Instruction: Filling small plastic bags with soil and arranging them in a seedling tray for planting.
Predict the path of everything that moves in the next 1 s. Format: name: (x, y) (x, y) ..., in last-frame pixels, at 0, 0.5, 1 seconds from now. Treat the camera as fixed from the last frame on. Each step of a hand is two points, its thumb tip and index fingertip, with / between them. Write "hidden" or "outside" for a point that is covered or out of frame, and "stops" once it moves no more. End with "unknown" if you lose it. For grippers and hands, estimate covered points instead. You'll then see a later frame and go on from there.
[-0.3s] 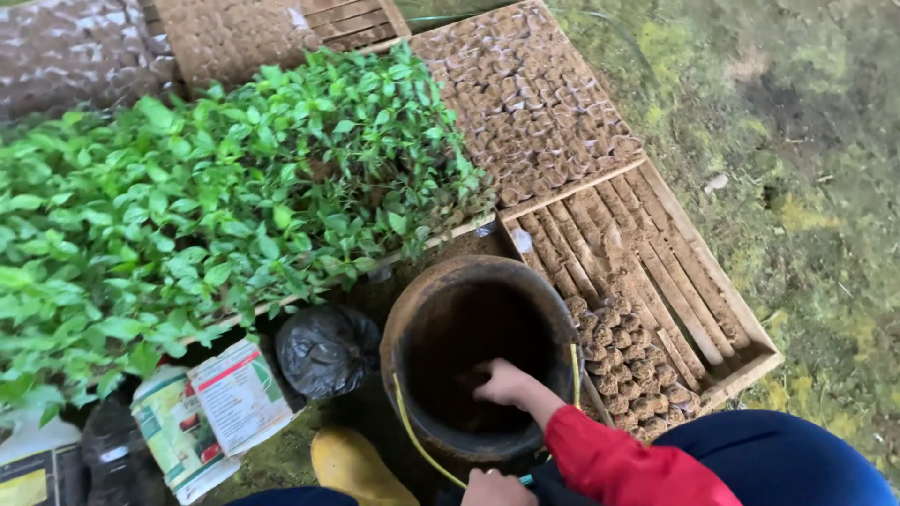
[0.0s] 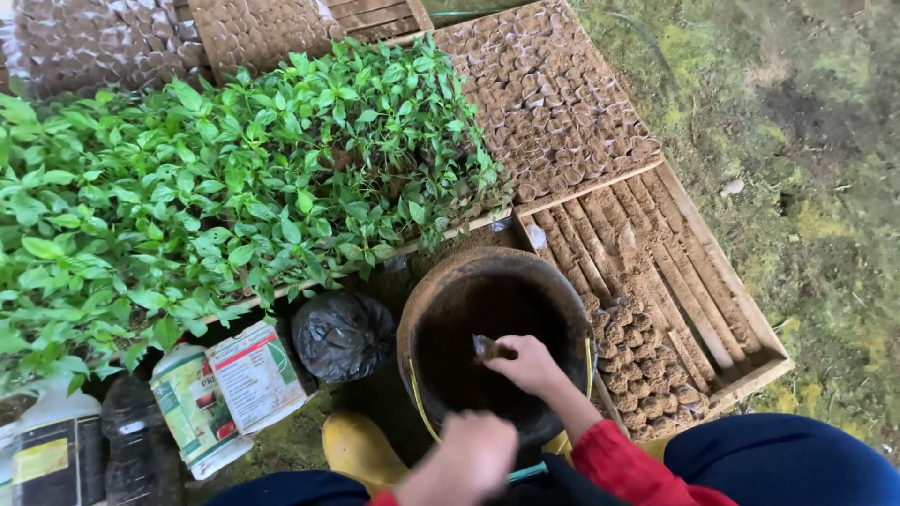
small clear plastic bag: (484, 347) (499, 336) (496, 326)
left hand: (489, 460)/(486, 456) (476, 338)/(489, 302) (466, 320)/(469, 281)
right hand: (492, 367)/(491, 356) (497, 362)/(490, 333) (507, 351)/(497, 331)

